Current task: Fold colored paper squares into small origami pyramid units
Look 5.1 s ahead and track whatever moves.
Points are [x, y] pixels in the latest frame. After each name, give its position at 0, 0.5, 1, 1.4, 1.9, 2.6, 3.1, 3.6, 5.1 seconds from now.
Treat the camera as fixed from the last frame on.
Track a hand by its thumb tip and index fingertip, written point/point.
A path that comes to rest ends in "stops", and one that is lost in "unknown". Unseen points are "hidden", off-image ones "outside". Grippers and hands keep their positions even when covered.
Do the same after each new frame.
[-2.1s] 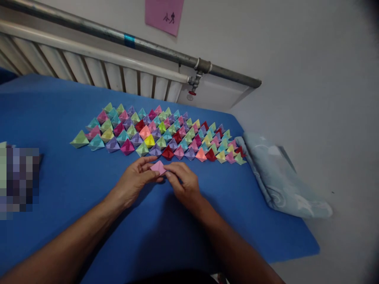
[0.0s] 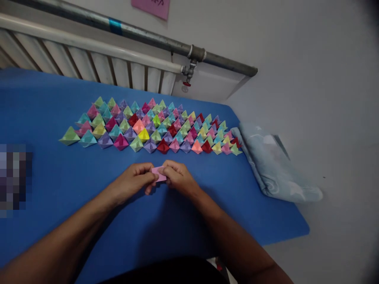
pink origami paper: [159, 174] [162, 169] [163, 168] [160, 184] [161, 231] [158, 233] [159, 232] stops
left hand: [160, 175]/[155, 183] [165, 176]/[157, 185] [165, 176]/[155, 185] [166, 177]/[156, 184] [163, 227]/[152, 240] [151, 246]/[158, 237] [154, 242]/[157, 233] [151, 237]/[160, 233] [158, 228]/[159, 228]
right hand: [159, 168]/[164, 176] [163, 163]/[167, 172] [163, 165]/[167, 172] [158, 174]/[165, 179] [164, 228]/[164, 226] [164, 240]/[159, 232] [167, 236]/[162, 234] [165, 238]/[163, 235] [160, 222]/[165, 230]

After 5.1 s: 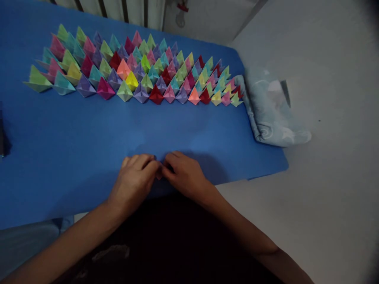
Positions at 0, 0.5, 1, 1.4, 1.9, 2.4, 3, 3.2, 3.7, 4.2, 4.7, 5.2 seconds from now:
left hand: [157, 165]/[159, 167] [153, 176]/[161, 168] [146, 177]/[157, 169] [144, 178]/[154, 170] [144, 178]/[155, 170] [155, 171]/[152, 174] [159, 173]/[157, 174] [159, 167]/[156, 167] [160, 166]/[162, 164] [157, 171]/[157, 171] [155, 175]/[157, 171] [158, 169]/[155, 168]
right hand: [160, 163]/[165, 169] [164, 165]/[169, 169] [159, 165]/[158, 169] [155, 166]/[159, 168] [160, 166]/[167, 172] [162, 170]/[163, 172] [162, 173]/[159, 172] [164, 171]/[168, 157] [164, 165]/[164, 170] [162, 171]/[156, 166] [166, 172]/[162, 169] [163, 167]/[165, 170]

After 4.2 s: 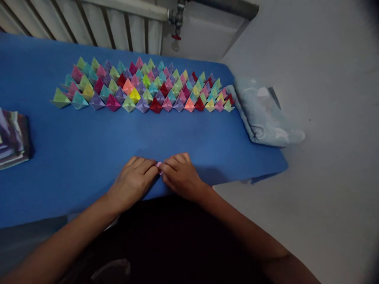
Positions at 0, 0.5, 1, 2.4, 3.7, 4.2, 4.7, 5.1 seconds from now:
left hand: [157, 170]/[157, 172] [155, 174]/[157, 171] [157, 169]/[156, 169] [151, 175]/[162, 169] [145, 177]/[154, 171] [145, 177]/[153, 171] [146, 178]/[153, 171] [145, 175]/[152, 169]
right hand: [162, 172]/[157, 168] [165, 172]/[162, 170] [163, 168]/[164, 171] [163, 164]/[167, 169] [158, 165]/[159, 167] [156, 167]/[160, 166] [165, 166]/[167, 166] [167, 168]/[166, 164]

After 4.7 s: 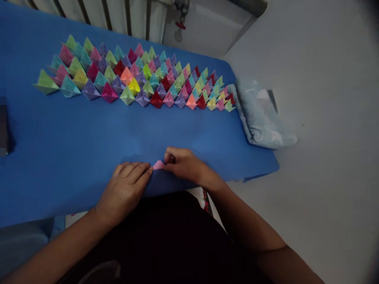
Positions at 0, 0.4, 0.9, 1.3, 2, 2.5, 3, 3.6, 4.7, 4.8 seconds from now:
pink origami paper: [159, 166] [160, 167] [160, 168] [161, 143] [154, 120] [154, 120] [153, 118] [152, 117] [153, 119] [154, 119]
left hand: [145, 177]/[153, 169] [145, 174]/[152, 167] [159, 167]/[158, 167] [159, 139]/[159, 144] [153, 115]/[153, 121] [152, 115]/[152, 121] [150, 113]/[151, 119] [148, 113]/[150, 116] [149, 116]/[152, 120] [149, 115]/[151, 120]
right hand: [165, 164]/[168, 164] [167, 167]/[167, 163] [165, 164]/[161, 167] [163, 140]/[163, 146] [157, 119]/[156, 124] [157, 117]/[158, 123] [159, 116]/[158, 120] [162, 115]/[159, 118] [162, 119]/[157, 121] [162, 119]/[158, 122]

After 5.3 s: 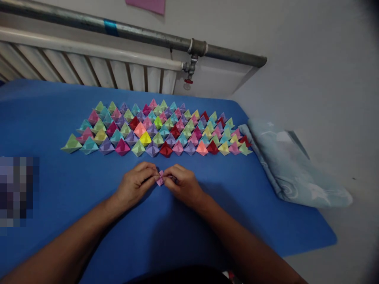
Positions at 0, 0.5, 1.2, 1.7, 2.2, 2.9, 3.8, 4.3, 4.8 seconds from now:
pink origami paper: [160, 178] [161, 179] [160, 176] [157, 174] [157, 182] [160, 182] [159, 185] [161, 183] [153, 173]
left hand: [158, 175]/[160, 179] [157, 175]/[159, 179] [161, 176]/[159, 171] [156, 175]/[154, 165] [155, 178]/[160, 167] [158, 177]/[157, 181] [156, 179]/[156, 184] [158, 179]/[156, 183] [157, 172]/[154, 171]

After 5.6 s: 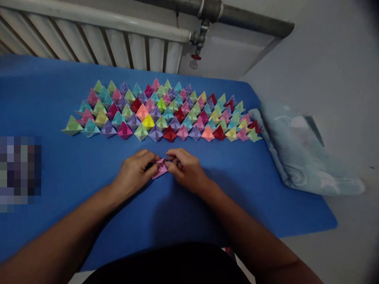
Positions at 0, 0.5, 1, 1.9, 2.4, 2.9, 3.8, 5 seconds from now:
right hand: [167, 163]/[163, 158] [167, 165]/[163, 159] [168, 163]/[162, 157] [164, 157]/[164, 160] [166, 162]/[166, 159] [166, 162]/[166, 160] [166, 157]/[165, 160] [180, 160]/[165, 151]

